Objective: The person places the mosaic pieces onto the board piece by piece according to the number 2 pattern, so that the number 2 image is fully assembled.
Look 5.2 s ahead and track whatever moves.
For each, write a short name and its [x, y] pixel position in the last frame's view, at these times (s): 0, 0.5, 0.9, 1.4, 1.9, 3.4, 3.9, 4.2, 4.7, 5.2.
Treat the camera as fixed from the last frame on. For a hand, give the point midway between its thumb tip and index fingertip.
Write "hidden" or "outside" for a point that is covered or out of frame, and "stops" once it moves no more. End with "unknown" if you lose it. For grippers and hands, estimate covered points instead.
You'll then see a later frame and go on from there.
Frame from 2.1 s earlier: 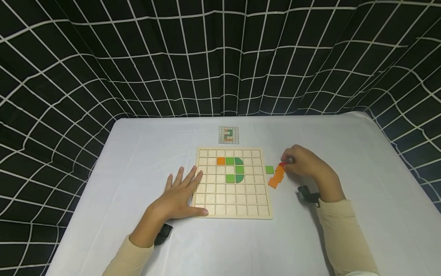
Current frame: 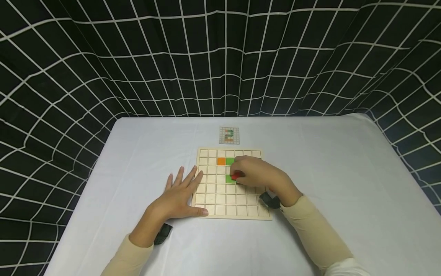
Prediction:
red quarter-circle tile: [235, 176] [225, 179] stops
light green square tile: [270, 170] [270, 170] [270, 170] [270, 170] [270, 168] [257, 176] [243, 186] [237, 189] [227, 193] [223, 190]
right hand: [239, 181] [228, 182] [224, 183] [239, 183] [275, 171] [254, 176] [247, 188] [243, 193] [231, 196] [225, 191]

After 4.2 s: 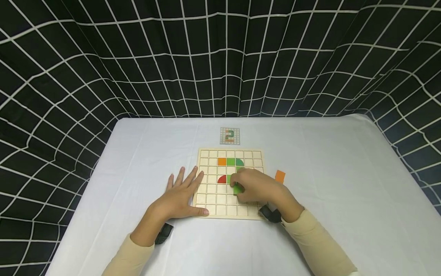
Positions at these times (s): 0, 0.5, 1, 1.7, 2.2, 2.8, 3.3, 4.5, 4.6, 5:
light green square tile: [238, 189] [227, 193] [224, 190] stops
orange square tile: [279, 180] [279, 180] [279, 180] [279, 180] [279, 180] [277, 183] hidden [282, 178] [280, 179] [262, 189]
orange square tile: [280, 175] [280, 175] [280, 175] [280, 175] [280, 175] [275, 173] [271, 171] stops
right hand: [244, 193] [232, 196] [225, 191] [233, 200] [238, 194] [275, 182] [281, 177] [286, 181] [285, 183] [269, 193]

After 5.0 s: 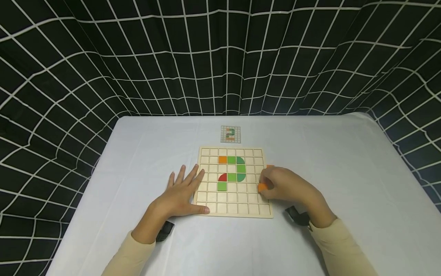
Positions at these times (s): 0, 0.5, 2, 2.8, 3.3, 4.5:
orange square tile: [263, 187] [243, 192] [221, 197] stops
orange square tile: [270, 166] [270, 166] [270, 166] [271, 168] [273, 175] [268, 186]
right hand: [270, 191] [249, 195] [229, 203] [276, 171] [280, 178] [274, 189]

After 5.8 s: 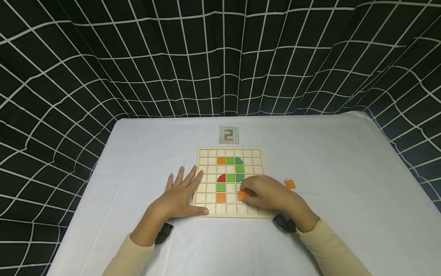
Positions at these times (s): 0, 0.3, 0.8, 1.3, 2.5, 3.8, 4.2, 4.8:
orange square tile: [243, 195] [240, 196] [235, 196] [230, 197] stops
orange square tile: [290, 184] [290, 184] [290, 184] [290, 184] hidden [266, 194] [258, 197] [248, 198]
right hand: [248, 198] [247, 197] [240, 198] [236, 203] [284, 185] [272, 196] [263, 200] [252, 200]

